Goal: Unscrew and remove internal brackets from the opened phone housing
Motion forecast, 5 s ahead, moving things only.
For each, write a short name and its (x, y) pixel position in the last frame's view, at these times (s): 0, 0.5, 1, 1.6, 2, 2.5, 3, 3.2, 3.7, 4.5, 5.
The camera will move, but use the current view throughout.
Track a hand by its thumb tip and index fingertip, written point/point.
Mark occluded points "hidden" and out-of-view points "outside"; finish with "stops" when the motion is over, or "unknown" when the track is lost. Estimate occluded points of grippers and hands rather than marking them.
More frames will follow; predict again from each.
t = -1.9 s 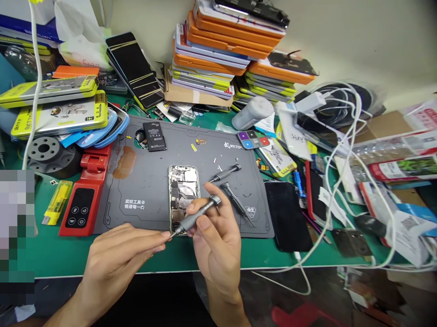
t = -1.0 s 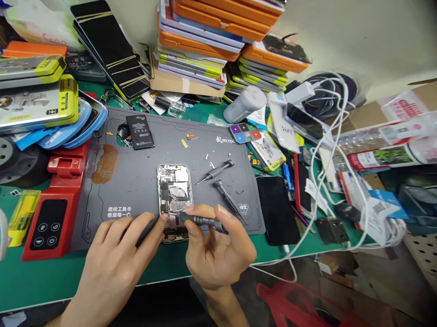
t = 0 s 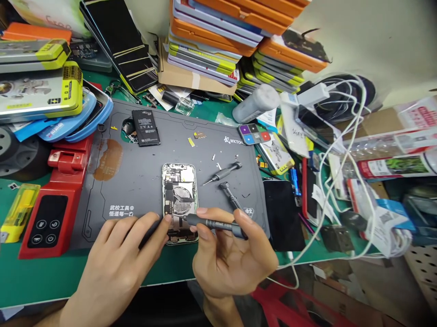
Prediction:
gray precision screwdriver: (212, 223) (208, 221) (222, 227) (212, 223) (213, 225) (214, 225) (214, 226) (226, 226) (206, 221) (213, 226) (214, 227)
left hand: (151, 238)/(167, 221) (149, 238)/(167, 221) (158, 238)/(168, 219) (159, 235)/(168, 219) (160, 235)/(168, 219) (154, 235)/(168, 218) (158, 235)/(168, 219) (163, 236)/(169, 217) (156, 235)/(168, 220) stops
right hand: (199, 223)/(242, 217) (194, 220)/(230, 214) (215, 224)/(254, 210) (206, 227)/(243, 206) (208, 227)/(243, 207) (209, 229)/(245, 209) (211, 228)/(245, 209) (213, 225)/(267, 221) (197, 221)/(230, 216) (206, 226)/(244, 213) (206, 225)/(245, 213)

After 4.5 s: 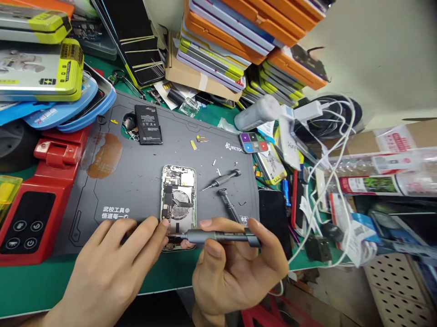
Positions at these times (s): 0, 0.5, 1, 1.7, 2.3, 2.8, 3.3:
gray precision screwdriver: (217, 237) (218, 239) (219, 240) (210, 232) (196, 234) (191, 239) (169, 220)
left hand: (151, 242)/(165, 227) (150, 244)/(165, 227) (151, 244)/(165, 226) (151, 245)/(164, 231) (155, 244)/(164, 226) (147, 243)/(159, 230) (123, 262)/(136, 254)
right hand: (209, 236)/(254, 226) (208, 235)/(255, 227) (214, 238)/(259, 227) (202, 229)/(242, 231) (208, 237)/(225, 233) (207, 236)/(213, 235) (170, 227)/(186, 207)

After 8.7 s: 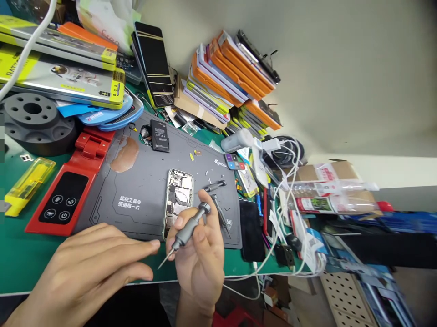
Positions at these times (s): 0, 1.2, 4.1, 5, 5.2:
gray precision screwdriver: (186, 233) (192, 214) stops
left hand: (148, 274)/(157, 249) (144, 255)/(152, 251) unknown

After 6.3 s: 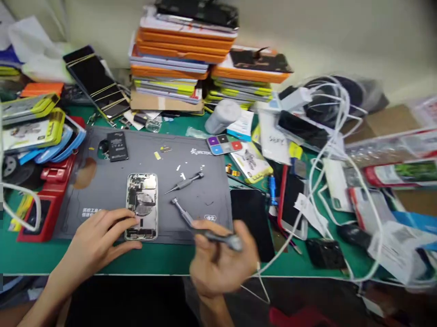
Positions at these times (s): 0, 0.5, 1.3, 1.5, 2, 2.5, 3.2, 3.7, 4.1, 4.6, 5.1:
gray precision screwdriver: (215, 237) (192, 198) (191, 200) (190, 201) (189, 202) (182, 203) (182, 203) (176, 221) (160, 206) (162, 196) (164, 197)
gray precision screwdriver: (184, 213) (184, 213) (181, 212) (173, 217) (156, 269) (161, 267) (149, 263) (254, 258) (188, 188) (207, 189) (207, 208)
gray precision screwdriver: (185, 183) (185, 183) (185, 183) (185, 183) (185, 183) (185, 183) (185, 183) (185, 183) (172, 188) (210, 177) (175, 188)
left hand: (136, 241)/(136, 221) (136, 236)/(133, 222) (123, 221)/(128, 210) (115, 218)/(120, 214) (138, 263)/(155, 256) (142, 259)/(156, 254) (136, 247)/(150, 242) (183, 251)/(180, 228) (160, 227)/(162, 218) (159, 214)/(162, 208) (113, 227)/(121, 222)
right hand: (200, 229)/(225, 216) (177, 216)/(181, 205) (173, 215)/(195, 200) (170, 220)/(193, 206) (186, 202)/(185, 191) (175, 232)/(170, 218) (154, 265)/(151, 252) (243, 258)/(255, 255) (182, 186)/(183, 179) (199, 185)/(200, 188) (207, 203)/(220, 176)

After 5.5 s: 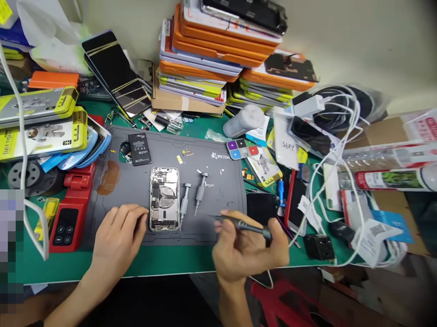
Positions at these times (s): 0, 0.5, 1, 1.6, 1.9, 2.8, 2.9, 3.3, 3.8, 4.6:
gray precision screwdriver: (244, 226) (169, 213) (167, 213) (161, 216) (171, 216) (173, 211) (174, 211) (170, 210) (175, 216) (189, 217)
left hand: (143, 217)/(146, 213) (143, 217)/(146, 213) (143, 218)/(146, 214) (142, 217)/(147, 212) (149, 213)/(151, 208) (146, 216)/(153, 211) (147, 216)/(153, 211) (148, 216)/(153, 212) (147, 214)/(154, 209) (153, 210)/(152, 213)
right hand: (217, 220)/(256, 218) (163, 215)/(176, 209) (165, 215)/(174, 208) (168, 225)/(168, 216) (168, 217)/(185, 210) (171, 214)/(185, 207) (171, 214)/(183, 208) (172, 220)/(179, 209) (172, 218)/(191, 210) (180, 219)/(206, 211)

